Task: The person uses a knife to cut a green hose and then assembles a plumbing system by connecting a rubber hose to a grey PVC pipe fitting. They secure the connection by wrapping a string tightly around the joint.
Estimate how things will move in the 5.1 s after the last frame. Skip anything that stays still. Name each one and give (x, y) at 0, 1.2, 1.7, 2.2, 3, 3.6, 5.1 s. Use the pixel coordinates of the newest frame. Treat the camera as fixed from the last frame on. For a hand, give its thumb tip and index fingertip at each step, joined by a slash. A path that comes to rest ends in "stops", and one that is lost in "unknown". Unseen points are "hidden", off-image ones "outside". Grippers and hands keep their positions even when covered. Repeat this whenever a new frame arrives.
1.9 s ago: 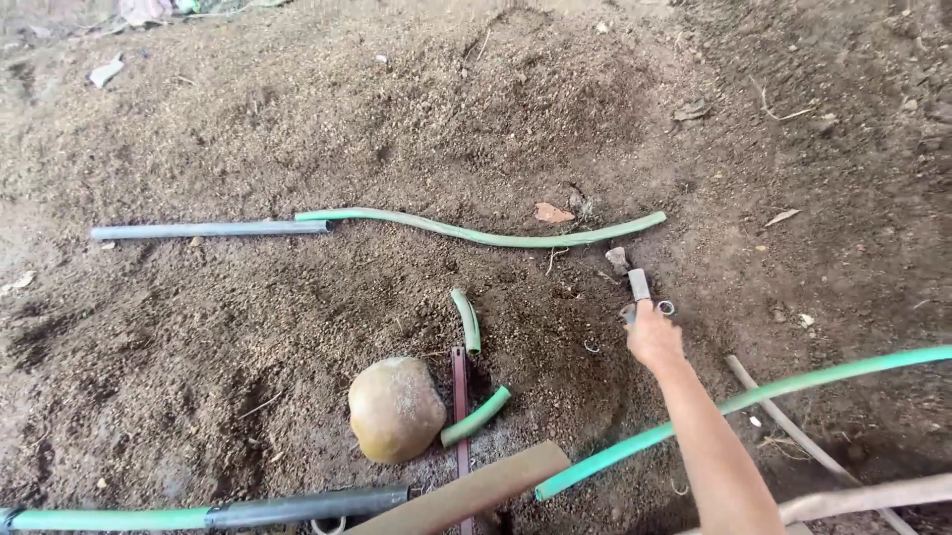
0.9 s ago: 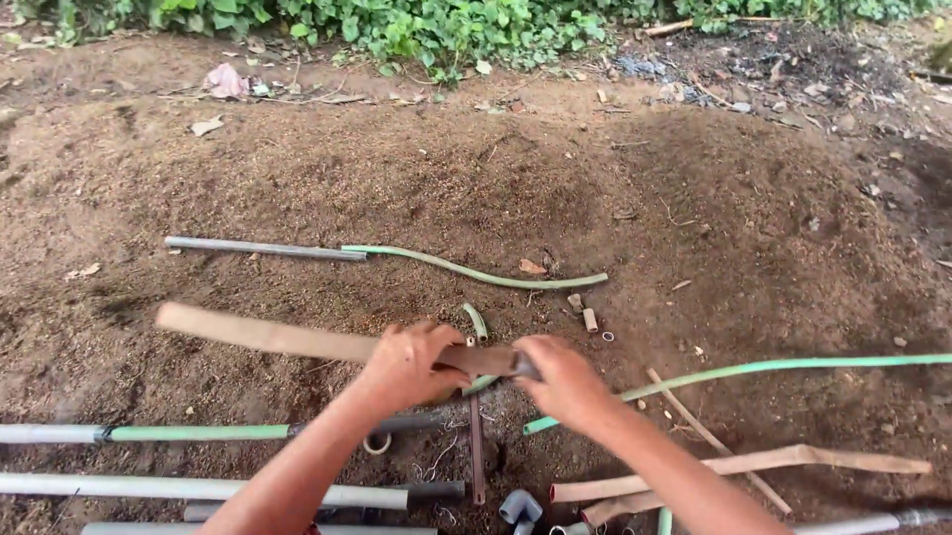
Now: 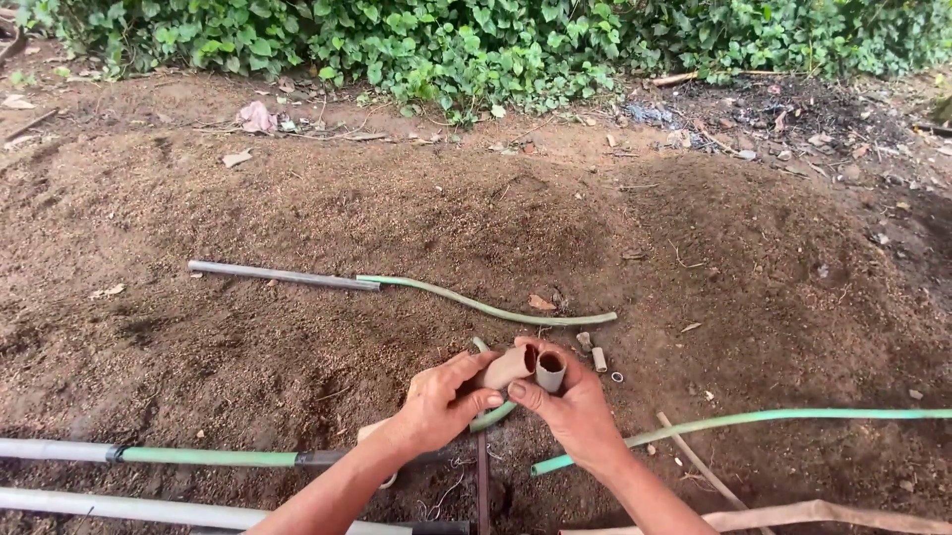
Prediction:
tan flat rubber hose: (446, 394) (358, 399) (356, 395) (356, 410) (360, 405) (373, 406) (365, 402)
short grey PVC pipe piece: (550, 373) (545, 379) (554, 387) (548, 397) (542, 406) (543, 423) (546, 418)
left hand: (501, 403)/(493, 352) (476, 390)/(469, 360) (475, 393)/(473, 365) (486, 408)/(478, 385) (492, 419)/(488, 391) (497, 431)/(501, 402) (499, 424)/(509, 391)
right hand: (516, 395)/(515, 343) (528, 389)/(519, 345) (533, 408)/(523, 364) (535, 419)/(522, 385) (531, 425)/(522, 388) (531, 443)/(521, 403) (535, 439)/(519, 399)

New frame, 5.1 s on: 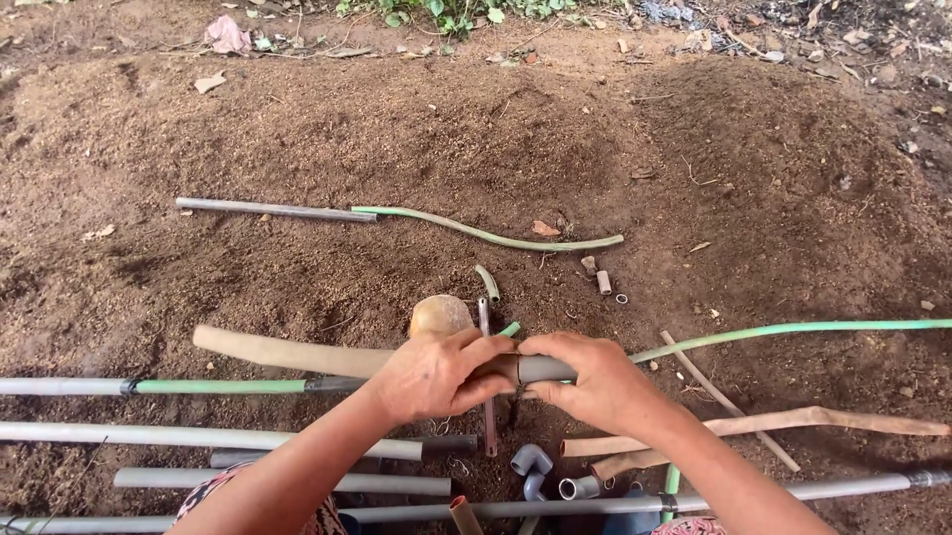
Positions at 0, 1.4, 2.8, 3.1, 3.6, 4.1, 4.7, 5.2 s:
tan flat rubber hose: (357, 361) (367, 378) (365, 400) (353, 395) (347, 411) (356, 379) (347, 369) (351, 371)
short grey PVC pipe piece: (549, 369) (557, 360) (556, 364) (553, 369) (554, 369) (547, 385) (548, 379) (547, 392)
left hand: (500, 377)/(509, 343) (506, 392)/(503, 336) (491, 356)/(502, 375) (499, 369)/(512, 359) (493, 356)/(483, 393) (498, 383)/(514, 370) (500, 374)/(516, 355) (502, 395)/(515, 368)
right hand: (538, 390)/(520, 350) (533, 387)/(538, 354) (535, 388)/(523, 340) (530, 388)/(522, 346) (530, 396)/(523, 345) (528, 408)/(524, 362) (528, 405)/(531, 356) (526, 418)/(528, 369)

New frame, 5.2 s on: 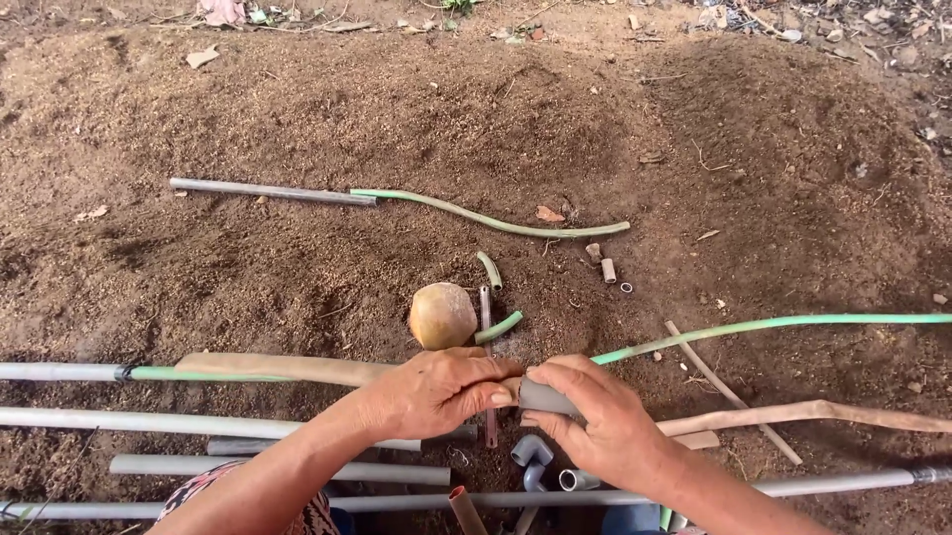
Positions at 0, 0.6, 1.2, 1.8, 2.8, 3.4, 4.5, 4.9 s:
tan flat rubber hose: (350, 372) (321, 384) (340, 375) (326, 390) (306, 420) (304, 409) (327, 409) (318, 425)
left hand: (505, 401)/(519, 371) (513, 397)/(520, 363) (518, 396)/(524, 367) (523, 392)/(525, 361) (501, 398)/(494, 378) (496, 399)/(494, 390) (503, 414)/(498, 400) (506, 412)/(498, 399)
right hand: (528, 423)/(532, 373) (536, 362)/(535, 381) (551, 366)/(553, 391) (556, 363)/(561, 389) (541, 360)/(545, 378) (537, 356)/(543, 384) (548, 376)/(552, 400) (543, 373)/(550, 396)

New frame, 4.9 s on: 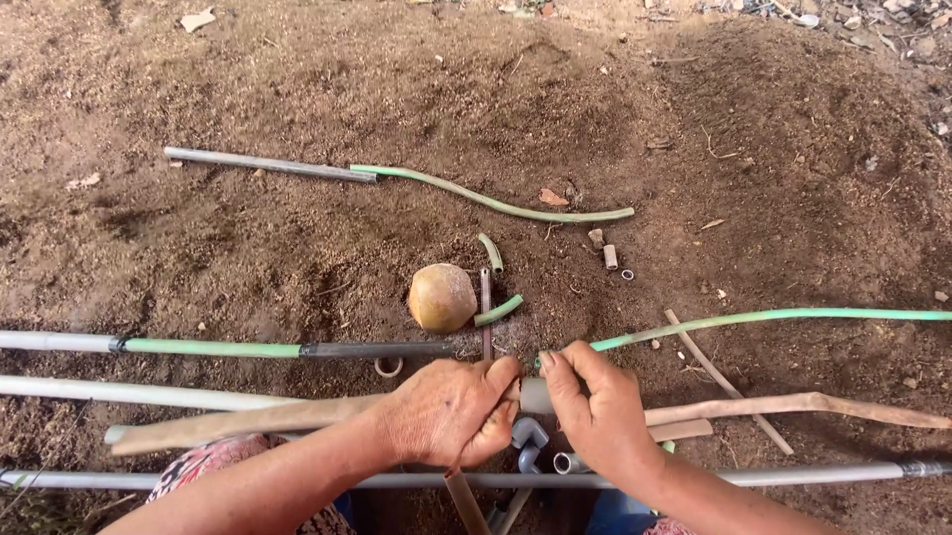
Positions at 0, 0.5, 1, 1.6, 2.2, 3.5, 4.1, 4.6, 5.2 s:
tan flat rubber hose: (315, 413) (309, 412) (319, 392) (333, 402) (353, 387) (381, 404) (357, 381) (405, 384) (372, 384)
short grey PVC pipe piece: (544, 395) (538, 386) (542, 384) (546, 386) (550, 415) (555, 370) (554, 370) (536, 373) (554, 359)
left hand: (508, 406)/(500, 392) (511, 409)/(497, 379) (495, 390)/(488, 368) (496, 382)/(507, 377) (503, 418)/(515, 406) (504, 377)/(499, 357) (492, 340)/(483, 335) (516, 390)/(508, 343) (508, 339)/(507, 324)
right hand: (547, 366)/(553, 390) (539, 352)/(544, 373) (526, 415)/(503, 360) (527, 408)/(504, 375) (534, 440)/(533, 388) (526, 386)/(534, 355) (535, 366)/(532, 359) (518, 356)/(515, 323) (537, 305)/(526, 312)

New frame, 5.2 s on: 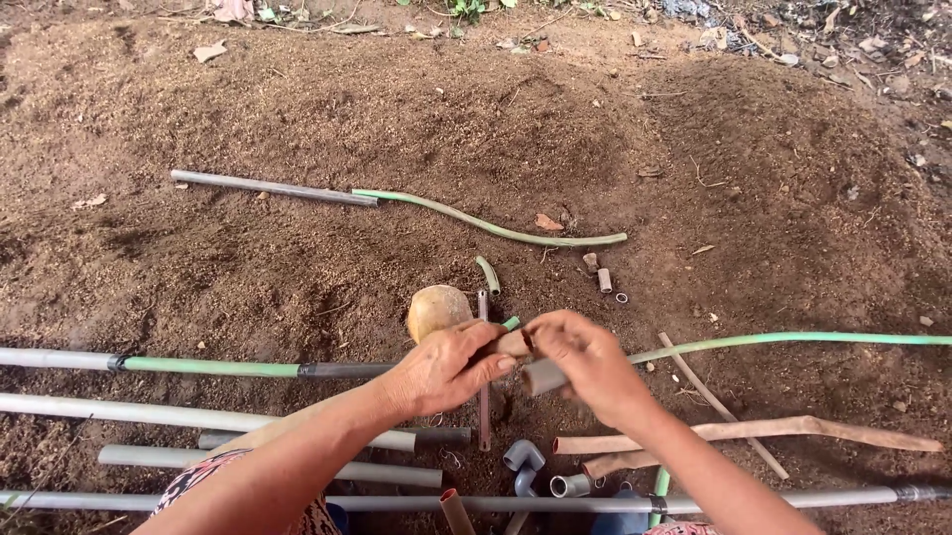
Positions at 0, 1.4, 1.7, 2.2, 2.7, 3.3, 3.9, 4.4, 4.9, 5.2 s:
tan flat rubber hose: (372, 394) (347, 375) (349, 369) (327, 407) (313, 402) (325, 396) (344, 397) (327, 410) (332, 392) (332, 402)
short grey PVC pipe piece: (549, 374) (546, 363) (544, 367) (537, 370) (535, 371) (529, 381) (511, 390) (530, 378) stops
left hand: (505, 354)/(505, 340) (511, 375)/(524, 349) (504, 376)/(520, 356) (504, 384)/(518, 349) (513, 388)/(510, 349) (496, 374)/(493, 385) (478, 393)/(489, 394) (494, 380)/(500, 376) (494, 391)/(498, 383) (498, 375)/(489, 360)
right hand: (534, 322)/(523, 329) (545, 340)/(542, 355) (542, 356)/(537, 358) (536, 349)/(538, 354) (535, 344)/(533, 355) (530, 364)/(520, 366) (517, 376)/(517, 376) (534, 359)/(529, 357) (527, 365)/(527, 364) (534, 353)/(528, 367)

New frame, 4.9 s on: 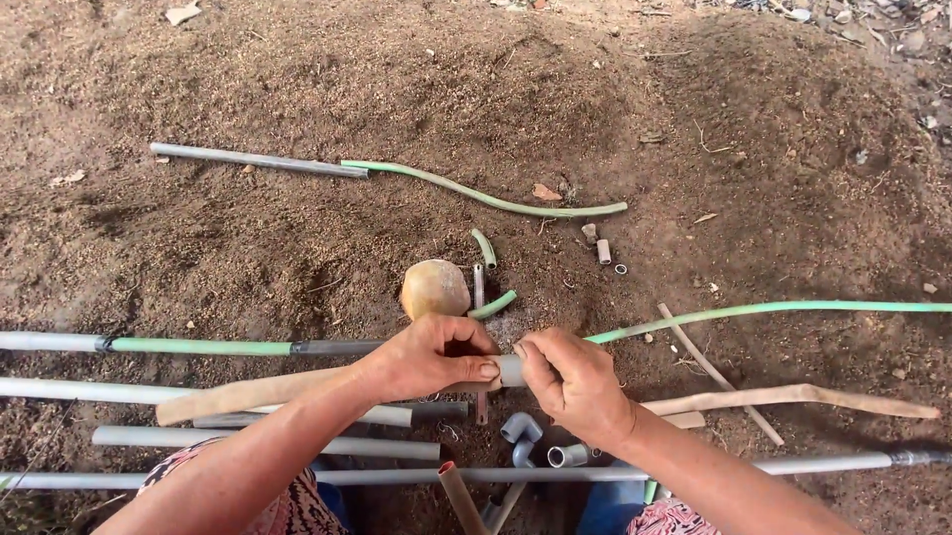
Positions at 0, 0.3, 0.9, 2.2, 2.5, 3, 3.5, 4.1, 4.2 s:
tan flat rubber hose: (324, 382) (324, 393) (321, 376) (313, 347) (315, 354) (366, 372) (384, 394) stops
short grey PVC pipe piece: (521, 370) (525, 365) (528, 363) (548, 322) (539, 331) (506, 367) (520, 345) (526, 368) (526, 368)
left hand: (491, 376)/(495, 367) (495, 360)/(486, 344) (493, 364)/(487, 354) (480, 323)/(472, 299) (485, 329)/(479, 304) (487, 326)/(479, 312) (498, 329)/(495, 316) (495, 421)/(500, 360) (498, 416)/(500, 344)
right hand: (524, 349)/(524, 349) (530, 337)/(525, 352) (502, 381)/(504, 350) (524, 330)/(529, 312) (513, 325)/(516, 322) (486, 346)/(484, 314) (500, 315)/(503, 313) (496, 371)/(475, 318) (496, 360)/(483, 326)

